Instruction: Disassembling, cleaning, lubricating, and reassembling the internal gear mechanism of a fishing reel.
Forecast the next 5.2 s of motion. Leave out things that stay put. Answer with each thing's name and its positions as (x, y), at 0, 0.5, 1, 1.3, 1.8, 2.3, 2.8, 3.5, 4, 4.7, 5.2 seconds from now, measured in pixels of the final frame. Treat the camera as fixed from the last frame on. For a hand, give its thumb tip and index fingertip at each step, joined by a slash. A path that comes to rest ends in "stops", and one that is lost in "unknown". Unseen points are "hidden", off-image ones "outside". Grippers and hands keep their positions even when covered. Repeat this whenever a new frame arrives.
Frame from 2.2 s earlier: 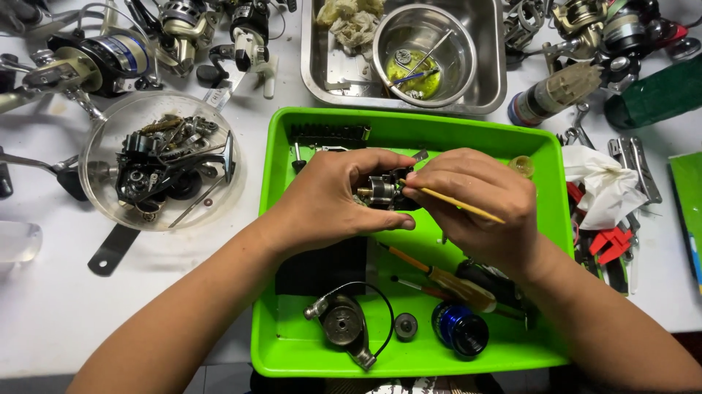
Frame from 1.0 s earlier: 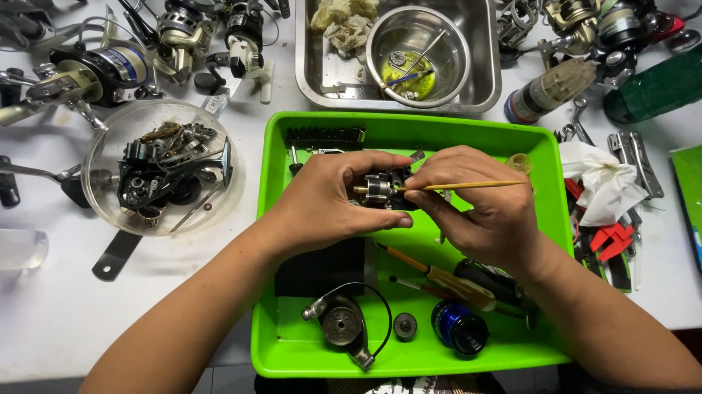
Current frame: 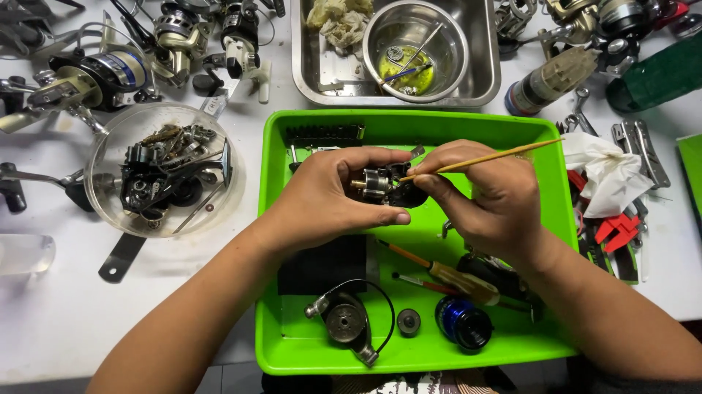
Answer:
thin yellow-handled brush: (478, 161) (461, 174) (454, 197) (479, 167) (464, 190) (471, 191) (480, 177) (464, 201) (484, 166) (466, 207) (491, 187)
right hand: (419, 178)/(419, 172) (408, 182)/(412, 180) (410, 186)/(410, 187) (417, 181)/(420, 177) (410, 192)/(413, 189) (414, 189)/(417, 189) (418, 179)/(421, 176) (413, 186)/(412, 186) (415, 171)/(420, 168) (412, 190)/(412, 188) (419, 189)/(419, 184)

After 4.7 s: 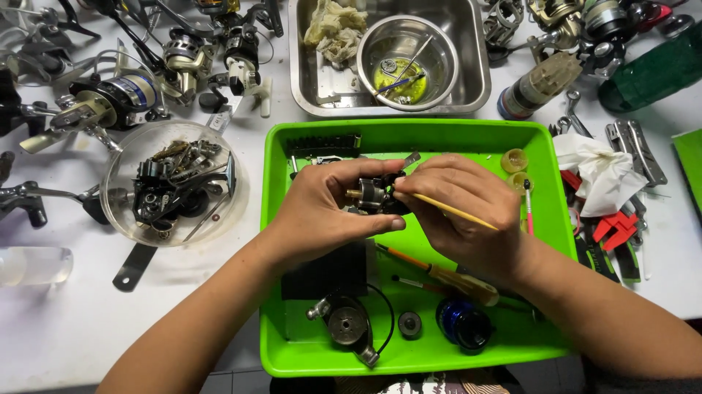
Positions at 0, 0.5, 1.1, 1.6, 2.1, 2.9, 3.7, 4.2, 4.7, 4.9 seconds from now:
black fishing reel body: (380, 195) (380, 188) (380, 192) (380, 189) (356, 147) (392, 183) (392, 187) (396, 189) (383, 166) (380, 167)
thin yellow-handled brush: (442, 206) (464, 187) (451, 201) (460, 190) (381, 232) stops
left hand: (401, 226)/(403, 168) (399, 224)/(403, 162) (403, 226)/(405, 163) (402, 222)/(400, 151) (375, 171)/(353, 98) (394, 205)/(399, 150) (384, 204)/(392, 171) (391, 207)/(405, 170) (389, 191)/(382, 144) (386, 186)/(382, 146)
right hand: (401, 194)/(401, 191) (408, 193)/(408, 187) (407, 196)/(402, 195) (407, 194)/(405, 190) (401, 206)/(400, 177) (408, 176)/(398, 163) (407, 180)/(406, 175) (410, 179)/(413, 176) (421, 168)/(413, 156) (407, 183)/(414, 175)

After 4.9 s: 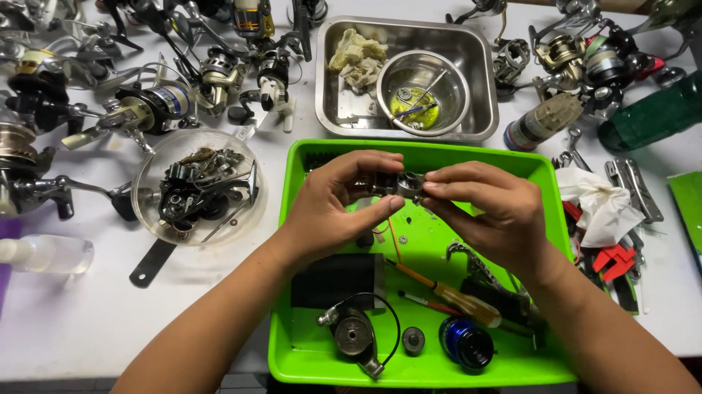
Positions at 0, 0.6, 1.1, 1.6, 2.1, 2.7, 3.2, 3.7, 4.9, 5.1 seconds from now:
black fishing reel body: (396, 184) (403, 196) (406, 196) (402, 190) (406, 189) (403, 193) (397, 174) (375, 148) (364, 142) (345, 127)
left hand: (400, 202)/(399, 165) (404, 215)/(406, 181) (404, 217)/(405, 180) (399, 205)/(399, 171) (400, 219)/(405, 162) (401, 225)/(408, 164) (391, 202)/(388, 146) (383, 178)/(367, 125) (377, 175)/(353, 118) (359, 158)/(330, 105)
right hand: (420, 201)/(427, 193) (437, 199)/(431, 203) (433, 200)/(431, 202) (423, 197)/(423, 192) (436, 181)/(427, 172) (433, 182)/(428, 166) (446, 177)/(453, 194) (489, 225)/(526, 224) (493, 198)/(491, 176) (464, 212)/(503, 230)

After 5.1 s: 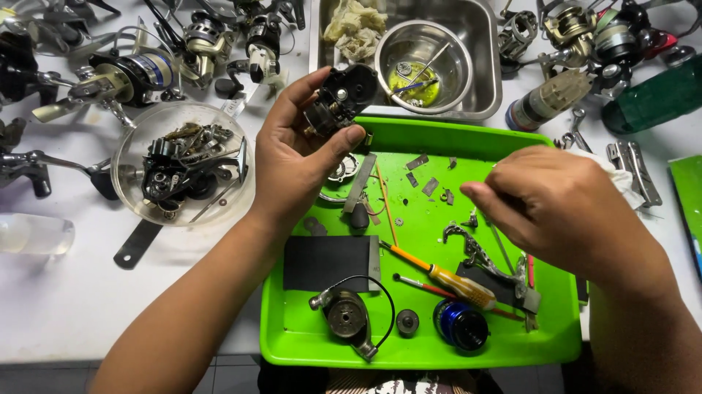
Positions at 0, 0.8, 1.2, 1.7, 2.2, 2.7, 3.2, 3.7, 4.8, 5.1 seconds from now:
black fishing reel body: (342, 100) (384, 141) (371, 131) (389, 151) (350, 217) (336, 251) (323, 231) stops
small round metal gear: (404, 69) (404, 69) (404, 69) (404, 69) (404, 69) (404, 69) (404, 69) hidden (420, 36) (414, 27)
left hand: (357, 133)/(326, 75) (392, 173)/(383, 116) (383, 158)/(370, 107) (395, 181)/(392, 127) (341, 246)/(357, 195) (323, 276)/(334, 233) (393, 123)/(395, 91) outside (418, 39)/(424, 20) (413, 29)/(420, 10)
right hand: (466, 193)/(506, 212) (485, 158)/(480, 150) (536, 120)/(509, 62) (487, 64)/(472, 48) (495, 108)/(484, 85) (507, 110)/(495, 90) (429, 58)/(411, 56) (411, 60)/(412, 58) (435, 28)/(430, 31) (434, 96)/(403, 78)

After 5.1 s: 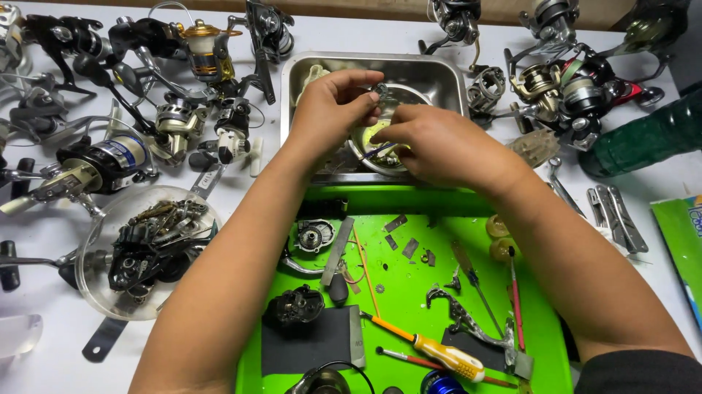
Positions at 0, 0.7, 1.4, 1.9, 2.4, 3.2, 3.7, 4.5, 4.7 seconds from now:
small round metal gear: (380, 92) (379, 94) (388, 103) (388, 106) (383, 104) (380, 103) (380, 103) (384, 105) (386, 106)
small blue-handled brush: (378, 150) (390, 139) (449, 97) (434, 105) (431, 105) (417, 130) (418, 120) (422, 113) (425, 112)
left hand: (378, 98)/(383, 78) (379, 106)/(379, 81) (384, 115)/(390, 90) (382, 117)/(390, 93) (382, 115)/(387, 89) (378, 113)/(387, 89) (376, 111)/(385, 84) (386, 119)/(388, 94) (386, 118)/(388, 93)
right hand: (404, 158)/(373, 140) (409, 133)/(407, 128) (450, 95)/(442, 94) (433, 102)/(426, 105) (430, 104)/(423, 106) (427, 115)/(424, 113) (433, 112)/(429, 108) (418, 114)/(415, 110) (427, 110)/(423, 110)

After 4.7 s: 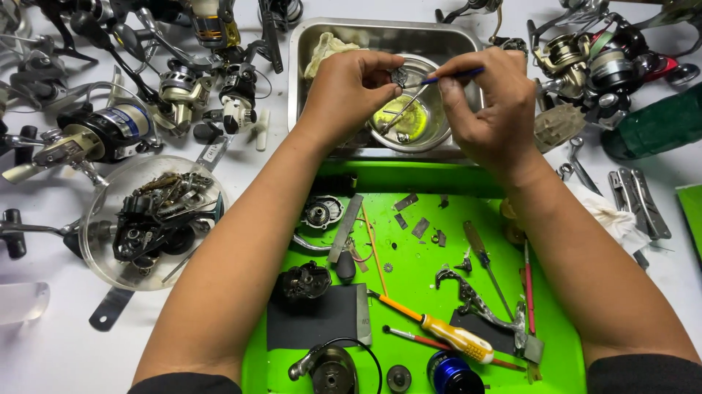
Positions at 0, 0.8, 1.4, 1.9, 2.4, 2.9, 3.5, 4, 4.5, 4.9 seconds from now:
small blue-handled brush: (444, 78) (444, 71) (448, 73) (458, 76) (430, 106) (438, 81) (434, 89) (445, 77) (443, 76) (441, 83)
left hand: (399, 89)/(403, 62) (402, 90)/(405, 61) (402, 96)/(406, 70) (396, 94)/(403, 71) (395, 93)/(399, 68) (397, 98)/(404, 75) (397, 101)/(403, 76) (396, 98)/(402, 76) stops
right hand: (445, 77)/(440, 77) (440, 71)/(439, 67) (443, 76)/(438, 75) (459, 78)/(454, 78) (440, 88)/(438, 92) (432, 81)/(430, 78) (426, 89)/(427, 87) (446, 76)/(441, 76) (443, 78)/(439, 75) (437, 84)/(433, 83)

